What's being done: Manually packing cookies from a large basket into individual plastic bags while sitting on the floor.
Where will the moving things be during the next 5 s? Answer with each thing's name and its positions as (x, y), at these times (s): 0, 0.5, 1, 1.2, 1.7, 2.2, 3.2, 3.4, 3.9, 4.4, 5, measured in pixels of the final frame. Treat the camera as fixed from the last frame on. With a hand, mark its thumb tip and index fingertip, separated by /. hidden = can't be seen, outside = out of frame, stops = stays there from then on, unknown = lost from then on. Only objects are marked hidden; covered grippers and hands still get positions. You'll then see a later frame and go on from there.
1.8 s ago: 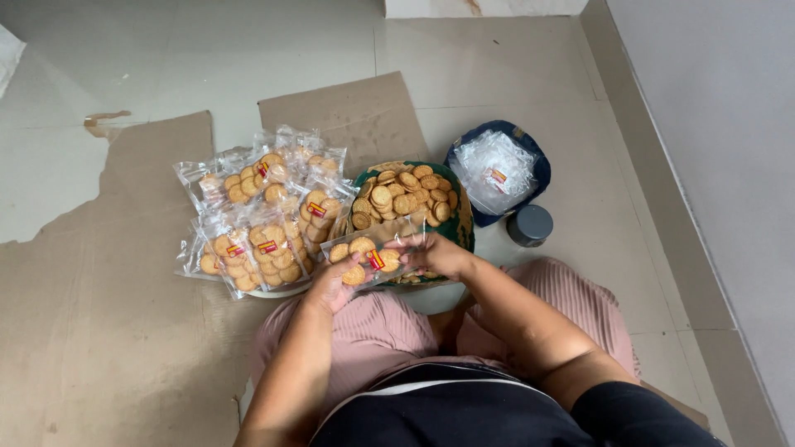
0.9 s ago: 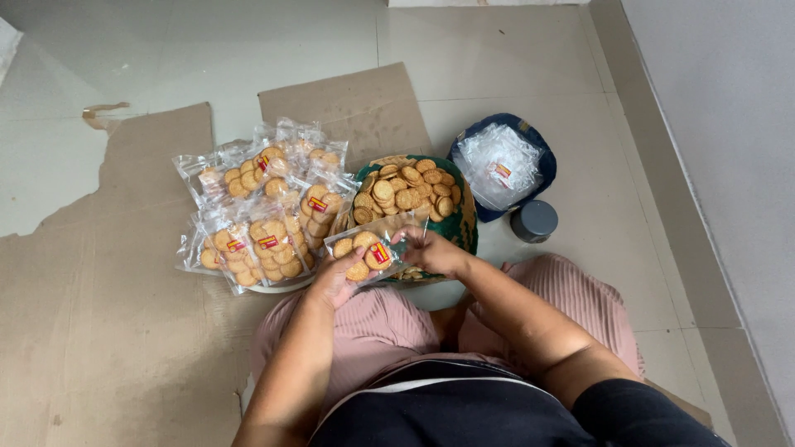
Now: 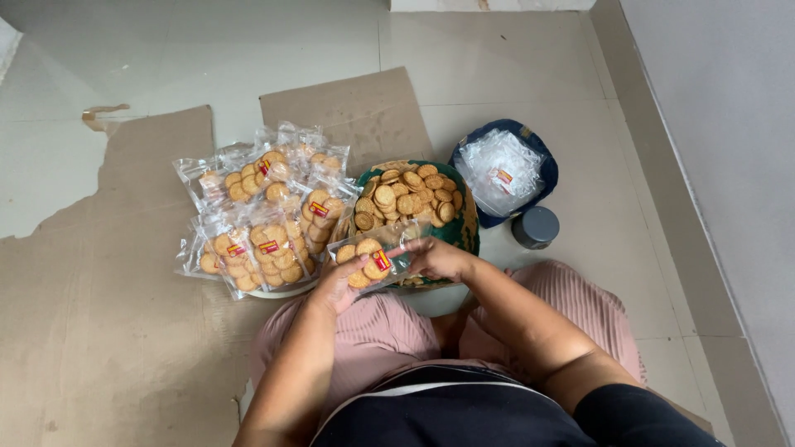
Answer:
clear plastic cookie bag with red label: (375, 255) (365, 242) (367, 241) (370, 241) (362, 239) (364, 242) (372, 248) (370, 244) (377, 256) stops
round golden cookie: hidden hidden hidden hidden hidden (437, 193) (414, 223) (404, 231) (394, 249) stops
left hand: (365, 258)/(360, 250) (345, 246)/(344, 239) (346, 246)/(347, 242) (350, 250)/(351, 245) (341, 248)/(341, 243) (346, 247)/(346, 245) (357, 249)/(355, 246) (354, 249)/(351, 248) (367, 265)/(360, 254) stops
right hand: (411, 274)/(390, 254) (440, 211)/(437, 207) (406, 263)/(413, 249) (408, 256)/(417, 251) (418, 269)/(411, 247) (439, 199)/(441, 177) (422, 224)/(425, 208) (413, 231)/(413, 217) (407, 258)/(403, 250) (406, 252)/(404, 248) (403, 252)/(402, 249)

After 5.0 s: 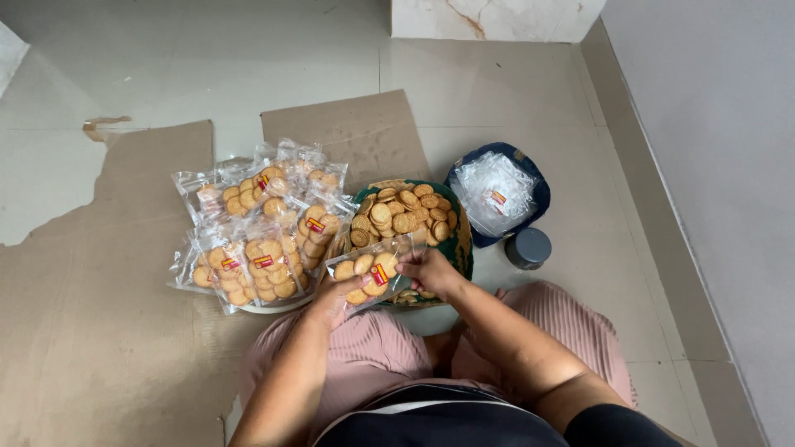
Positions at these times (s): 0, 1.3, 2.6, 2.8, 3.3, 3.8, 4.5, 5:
clear plastic cookie bag with red label: (375, 269) (364, 252) (356, 252) (358, 254) (362, 261) (365, 263) (369, 265) (375, 270)
round golden cookie: (385, 264) (359, 247) (348, 248) (352, 249) (358, 253) (366, 254) (369, 257) (374, 262)
round golden cookie: hidden hidden (430, 227) (415, 216) (399, 246) (393, 265) (388, 268) (386, 278)
left hand: (367, 281)/(357, 269) (355, 265)/(350, 258) (340, 264)/(336, 262) (345, 265)/(340, 262) (350, 269)/(345, 264) (356, 273)/(351, 265) (360, 276)/(351, 264) (364, 280)/(358, 268)
right hand: (398, 268)/(397, 264) (420, 223)/(416, 212) (437, 236)/(438, 222) (423, 223)/(431, 208) (404, 238)/(400, 231) (394, 265)/(394, 248) (399, 268)/(388, 256) (408, 279)/(397, 269)

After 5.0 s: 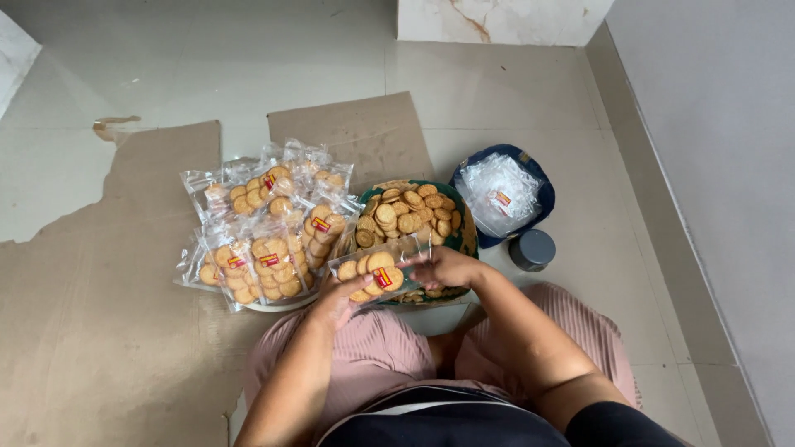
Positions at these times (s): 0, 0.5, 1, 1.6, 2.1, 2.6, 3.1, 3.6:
clear plastic cookie bag with red label: (380, 269) (378, 268) (388, 269) (371, 261) (386, 271) (395, 284) (395, 282) (355, 261)
left hand: (369, 280)/(363, 268) (368, 277)/(361, 268) (349, 261)/(375, 265) (376, 289)/(370, 261) (388, 293)/(384, 272) (390, 313)/(389, 291) (400, 310)/(393, 294) (362, 268)/(360, 256)
right hand: (414, 279)/(403, 269) (409, 273)/(400, 264) (399, 271)/(397, 260) (435, 227)/(435, 215) (415, 242)/(419, 214) (410, 291)/(407, 283) (405, 285)/(392, 282) (442, 223)/(438, 212)

